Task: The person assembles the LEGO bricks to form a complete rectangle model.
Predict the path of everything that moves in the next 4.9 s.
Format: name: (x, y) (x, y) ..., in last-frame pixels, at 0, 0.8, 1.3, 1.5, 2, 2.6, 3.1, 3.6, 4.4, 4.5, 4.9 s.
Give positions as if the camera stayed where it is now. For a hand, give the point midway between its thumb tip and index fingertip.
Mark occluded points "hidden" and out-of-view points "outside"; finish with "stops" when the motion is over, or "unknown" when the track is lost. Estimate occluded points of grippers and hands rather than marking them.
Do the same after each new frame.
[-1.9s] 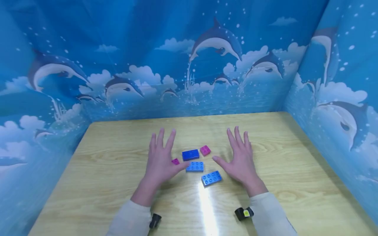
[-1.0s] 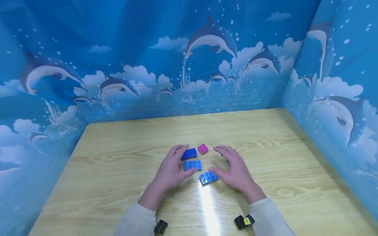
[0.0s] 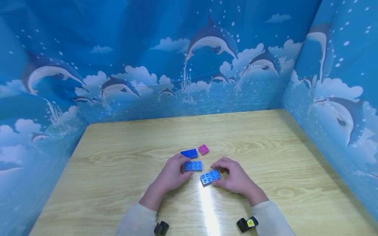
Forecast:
light blue 2x4 brick: (210, 177) (212, 175) (212, 172) (212, 171) (211, 168) stops
left hand: (192, 166) (189, 168) (189, 169) (189, 170) (189, 170) (189, 171) (184, 164) (183, 156) stops
right hand: (211, 176) (214, 176) (214, 173) (214, 172) (213, 169) stops

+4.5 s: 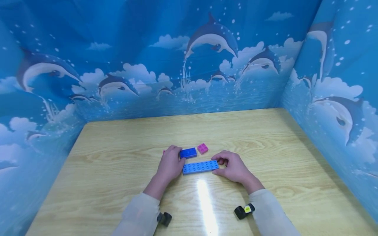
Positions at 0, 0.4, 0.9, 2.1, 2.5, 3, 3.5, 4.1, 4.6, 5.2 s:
dark blue 2x4 brick: (188, 153) (188, 153) (189, 151) (198, 162) (199, 164) stops
left hand: (183, 153) (183, 154) (185, 152) (193, 162) (195, 163) stops

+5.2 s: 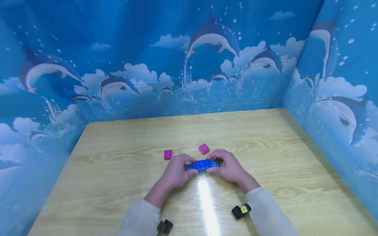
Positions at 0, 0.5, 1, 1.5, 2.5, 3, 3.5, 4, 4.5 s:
pink 2x2 brick: (204, 149) (204, 149) (204, 149) (204, 149) (204, 149) (204, 149) (207, 148) (211, 150) (215, 157)
left hand: (197, 166) (197, 166) (194, 167) (190, 170) stops
right hand: (205, 165) (206, 166) (206, 165) (206, 165) (204, 149) (203, 149) (207, 149) (212, 151) (215, 158)

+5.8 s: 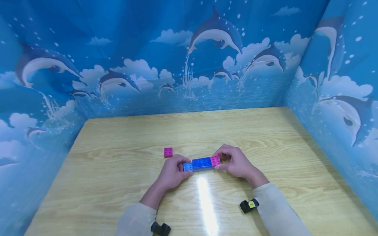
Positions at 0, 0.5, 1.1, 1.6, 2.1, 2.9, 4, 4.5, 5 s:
pink 2x2 brick: (168, 152) (168, 152) (168, 152) (168, 152) (169, 152) (169, 152) (179, 157) (184, 161) (187, 164)
left hand: (191, 168) (191, 168) (189, 165) (175, 154) (169, 150) (170, 152) (182, 157) (185, 162) (188, 165)

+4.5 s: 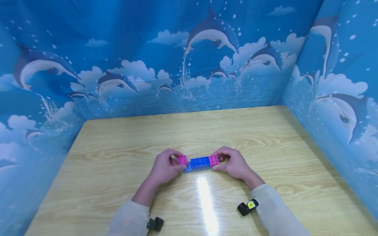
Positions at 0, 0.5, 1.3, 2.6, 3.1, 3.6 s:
pink 2x2 brick: (214, 160) (214, 160) (214, 160) (213, 159) (210, 158) (208, 155)

